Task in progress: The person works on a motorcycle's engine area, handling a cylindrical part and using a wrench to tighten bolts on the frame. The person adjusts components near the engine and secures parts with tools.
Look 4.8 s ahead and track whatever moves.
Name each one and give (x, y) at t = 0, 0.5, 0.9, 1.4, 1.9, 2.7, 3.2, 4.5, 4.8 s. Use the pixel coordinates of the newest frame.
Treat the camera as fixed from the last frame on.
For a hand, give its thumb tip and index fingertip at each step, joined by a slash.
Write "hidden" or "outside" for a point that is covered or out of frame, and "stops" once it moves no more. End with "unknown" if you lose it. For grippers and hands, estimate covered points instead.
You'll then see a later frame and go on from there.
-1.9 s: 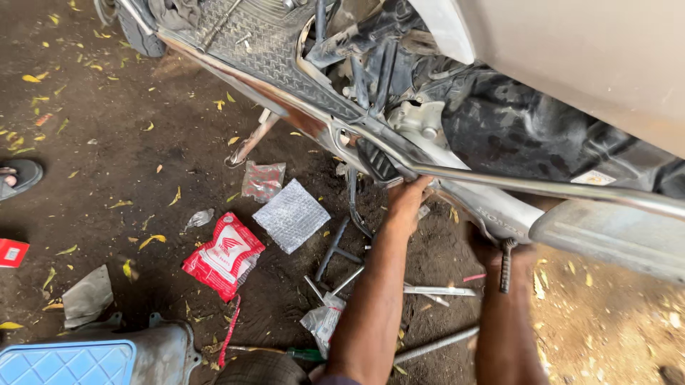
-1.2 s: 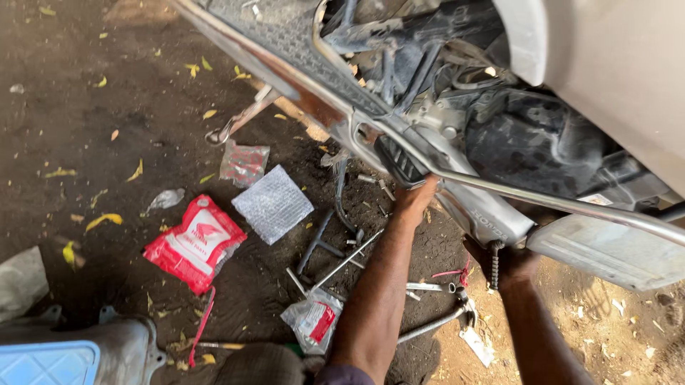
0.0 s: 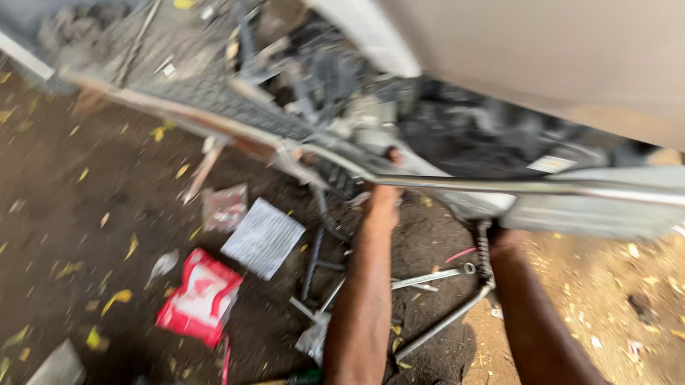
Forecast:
steel T-handle socket wrench: (333, 294) (333, 294) (333, 294) (333, 294) (333, 294) (333, 294) (333, 294) (362, 275) (368, 271)
silver Honda engine cover with kick-start lever: (444, 187) (432, 177) (471, 189) (448, 187) stops
left hand: (398, 153)/(393, 157) (394, 160)/(389, 163) (425, 150)/(414, 153) (415, 175)/(413, 181) (168, 328)/(143, 350) (259, 211)/(260, 212) (285, 233)/(296, 237) (12, 220)/(68, 218) (130, 195)/(183, 181)
right hand: (533, 207)/(495, 204) (523, 234)/(482, 222) (546, 216)/(507, 206) (490, 235)/(458, 230) (444, 253)/(420, 259) (327, 235)/(335, 217) (379, 257)/(392, 224) (324, 320)/(334, 307) (335, 297)/(359, 296)

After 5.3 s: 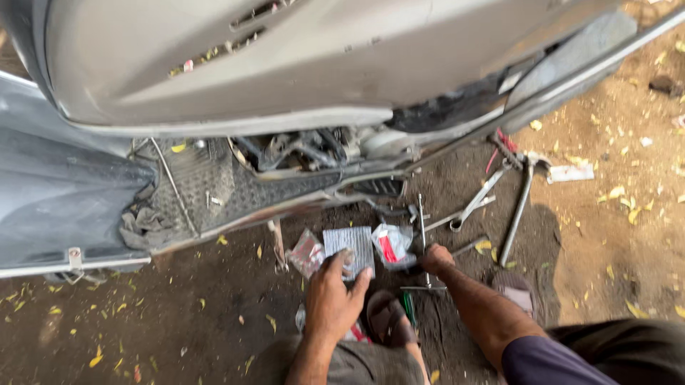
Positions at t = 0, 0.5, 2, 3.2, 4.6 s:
steel T-handle socket wrench: (424, 240) (433, 295) stops
left hand: (370, 272)/(350, 251) (398, 321)/(374, 281) (297, 352)/(285, 335) (279, 332)/(275, 312) (301, 321)/(303, 303)
right hand: (416, 258)/(431, 253) (435, 279)/(444, 272) (408, 189)/(412, 185) (382, 121)/(376, 111) (409, 223)/(419, 214)

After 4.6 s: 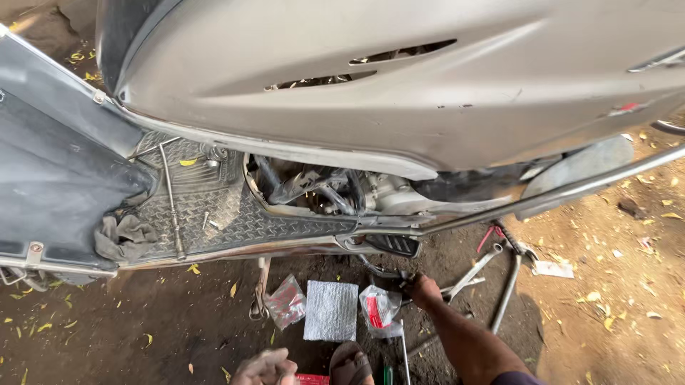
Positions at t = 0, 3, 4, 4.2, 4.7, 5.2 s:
steel T-handle socket wrench: (406, 358) (484, 279) (531, 315) (534, 298) (540, 294) (529, 281)
left hand: (280, 371)/(284, 350) (289, 371)/(296, 340) outside/(435, 354) outside/(417, 370) outside/(411, 365) outside/(417, 365)
right hand: (402, 284)/(413, 278) (515, 328)/(515, 315) (569, 323)/(558, 310) (574, 327)/(563, 312) (584, 325)/(578, 307) (574, 298)/(570, 286)

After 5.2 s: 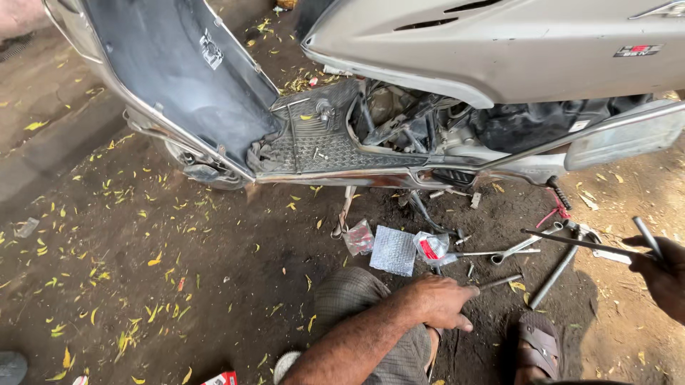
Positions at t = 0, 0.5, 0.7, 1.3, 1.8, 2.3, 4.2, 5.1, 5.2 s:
steel T-handle socket wrench: (586, 245) (575, 230) (566, 224) (509, 247) (490, 231) (500, 233) hidden (550, 291) (560, 278)
left hand: (469, 334)/(472, 294) (480, 306)/(474, 272) (510, 237)/(492, 240) (514, 230)/(512, 241) (494, 225)/(484, 213) (496, 241)/(488, 220) (291, 154)/(288, 151) (316, 178)/(317, 176) (359, 198)/(363, 199)
right hand: (633, 256)/(629, 245) (630, 255)/(623, 243) (616, 260)/(609, 244) (523, 285)/(527, 267) (502, 271)/(505, 257) (515, 271)/(514, 256) unknown

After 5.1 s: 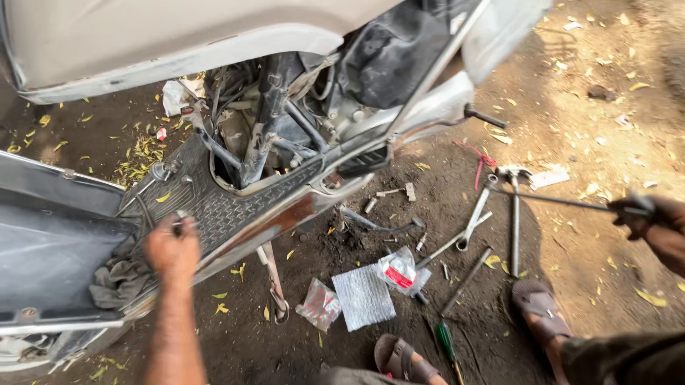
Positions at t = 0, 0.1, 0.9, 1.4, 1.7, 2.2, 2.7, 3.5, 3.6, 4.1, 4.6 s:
steel T-handle socket wrench: (562, 201) (574, 179) (563, 191) (475, 162) (458, 136) (487, 100) (474, 109) (482, 112) (479, 115) (470, 108) (475, 110)
left hand: (196, 225)/(197, 222) (265, 220)/(272, 218) (434, 126)/(442, 132) (400, 113)/(402, 112) (404, 100)/(403, 100) (406, 84)/(402, 83) (412, 92)/(406, 91) (465, 98)/(472, 113) (467, 100)/(475, 113) (469, 92)/(477, 107) (482, 102)/(490, 117)
right hand: (628, 212)/(615, 203) (637, 202)/(619, 194) (671, 254)/(648, 232) (551, 222)/(536, 183) (513, 189)/(504, 162) (529, 137)/(516, 119) (501, 154)/(492, 132) (577, 127)/(557, 163) (543, 152)/(541, 160) (510, 169)/(509, 189) (511, 147)/(507, 156)

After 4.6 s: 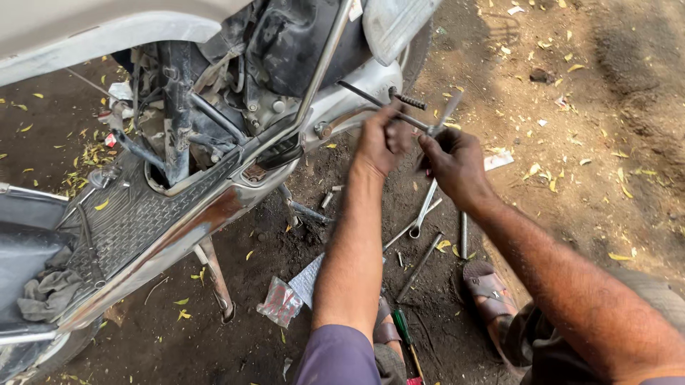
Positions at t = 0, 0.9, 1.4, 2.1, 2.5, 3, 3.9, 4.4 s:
steel T-handle socket wrench: (387, 108) (387, 108) (387, 110) (383, 118) (380, 117) (397, 131) (408, 178) (392, 166)
left hand: (394, 100)/(404, 113) (395, 103)/(407, 114) (390, 98)/(401, 112) (387, 115)/(398, 126) (392, 120)/(396, 130) (356, 143)/(356, 134) (338, 132)/(341, 122) (324, 121)/(330, 116)
right hand: (422, 139)/(421, 148) (443, 159)/(434, 140) (423, 160)/(421, 136) (402, 143)/(418, 129) (411, 147)/(427, 146) (428, 158)/(442, 159) (456, 216)/(458, 228) (435, 206)/(445, 215)

